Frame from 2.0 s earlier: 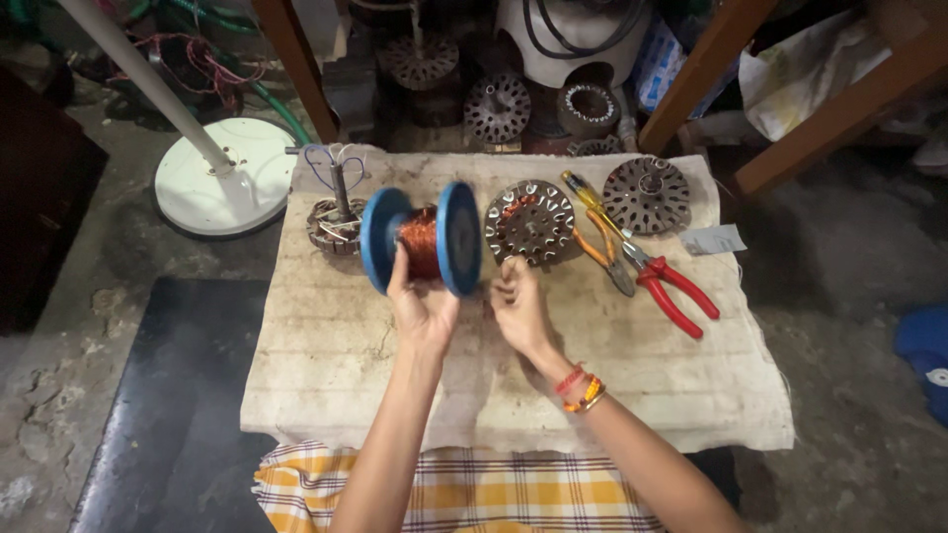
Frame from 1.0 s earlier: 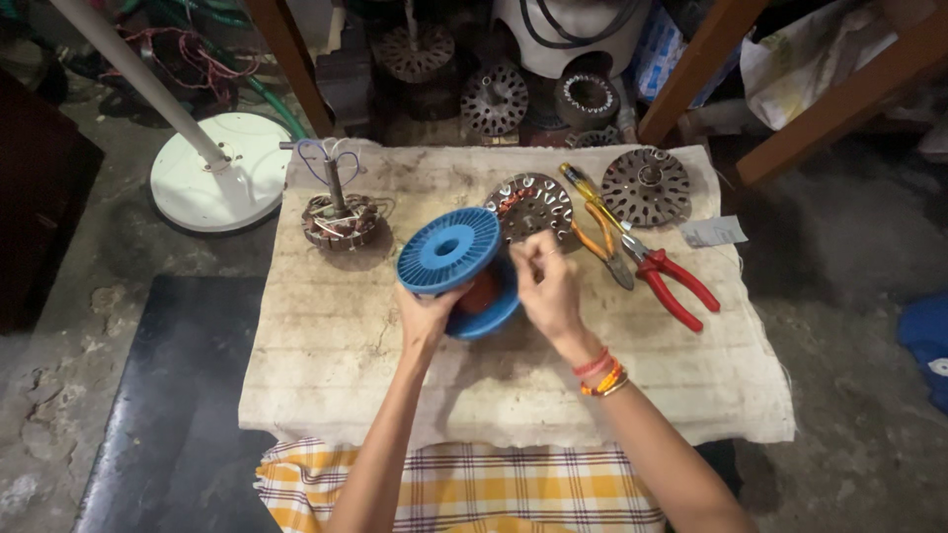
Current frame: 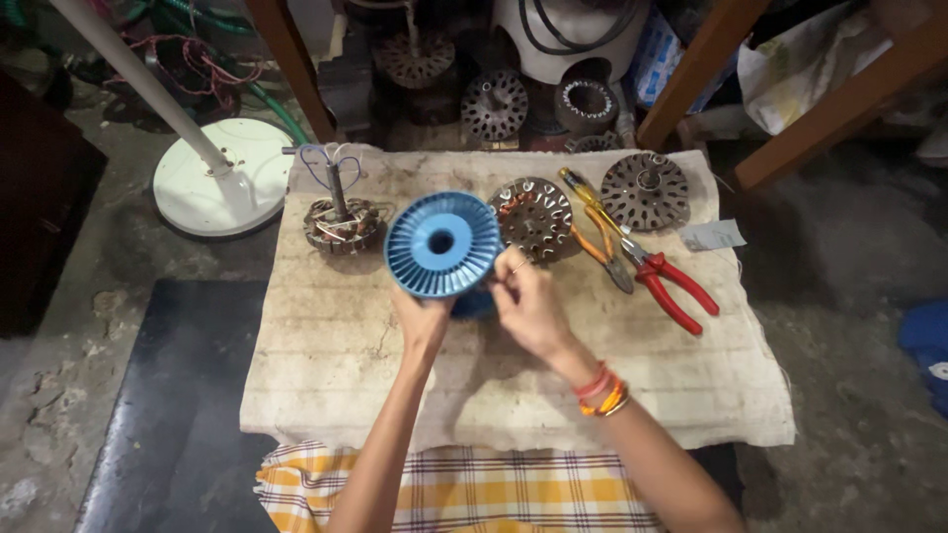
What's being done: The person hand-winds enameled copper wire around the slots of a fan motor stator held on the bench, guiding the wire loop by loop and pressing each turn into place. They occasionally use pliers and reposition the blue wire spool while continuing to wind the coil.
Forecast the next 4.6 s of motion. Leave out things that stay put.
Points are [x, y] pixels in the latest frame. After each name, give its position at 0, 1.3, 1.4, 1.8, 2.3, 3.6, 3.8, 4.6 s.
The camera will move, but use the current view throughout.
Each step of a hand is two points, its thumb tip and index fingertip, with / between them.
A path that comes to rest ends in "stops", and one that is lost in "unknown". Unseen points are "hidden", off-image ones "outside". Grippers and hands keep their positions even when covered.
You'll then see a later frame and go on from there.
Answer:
blue spool of copper wire: [446, 252] [442, 264] [450, 268] [430, 249] [421, 241] [406, 269] stops
left hand: [459, 274]/[433, 250] [450, 277]/[411, 253] [442, 273]/[421, 249] [390, 247]/[438, 233] [437, 268]/[398, 247] [501, 338]/[481, 325] [516, 280]/[477, 239] [520, 237]/[509, 213]
right hand: [495, 281]/[504, 277] [499, 265]/[518, 267] [499, 256]/[527, 253] [494, 283]/[495, 269] [483, 288]/[496, 290] [543, 215]/[519, 200] [537, 206]/[524, 189] [553, 176]/[535, 151]

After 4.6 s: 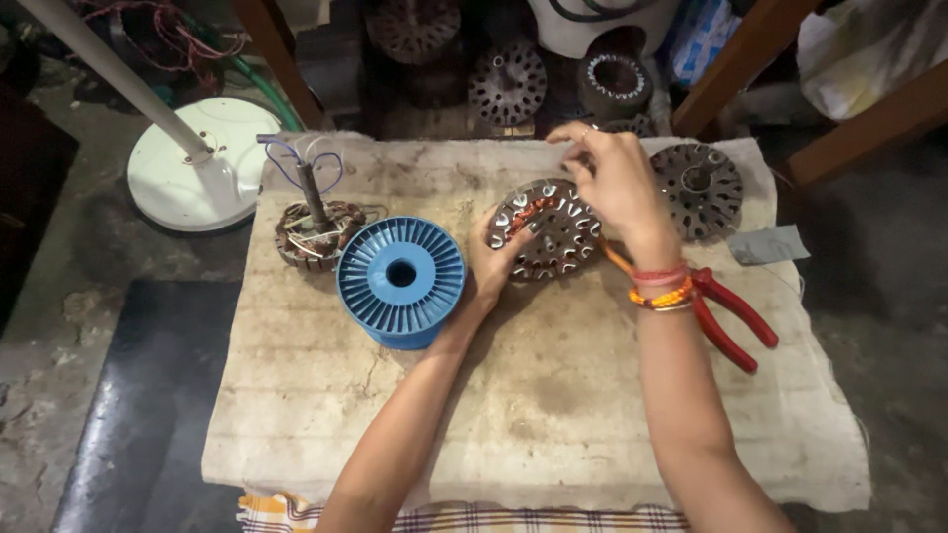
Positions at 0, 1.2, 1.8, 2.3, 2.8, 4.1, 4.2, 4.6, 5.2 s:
right hand: [572, 165]/[553, 136] [537, 208]/[517, 158] [578, 160]/[556, 135] [542, 144]/[549, 121] [581, 134]/[591, 108] [567, 170]/[560, 139] [561, 163]/[554, 133] [543, 150]/[542, 119] [573, 146]/[581, 113]

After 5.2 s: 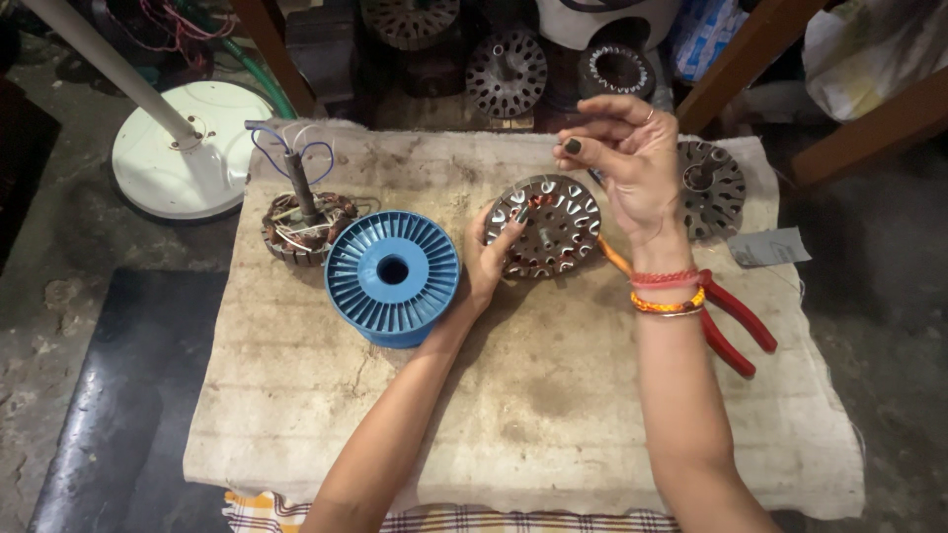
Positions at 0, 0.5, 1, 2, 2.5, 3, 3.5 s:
right hand: [573, 141]/[581, 106] [550, 198]/[535, 145] [558, 157]/[549, 129] [529, 147]/[527, 118] [574, 174]/[570, 153] [561, 248]/[526, 166] [578, 184]/[557, 135]

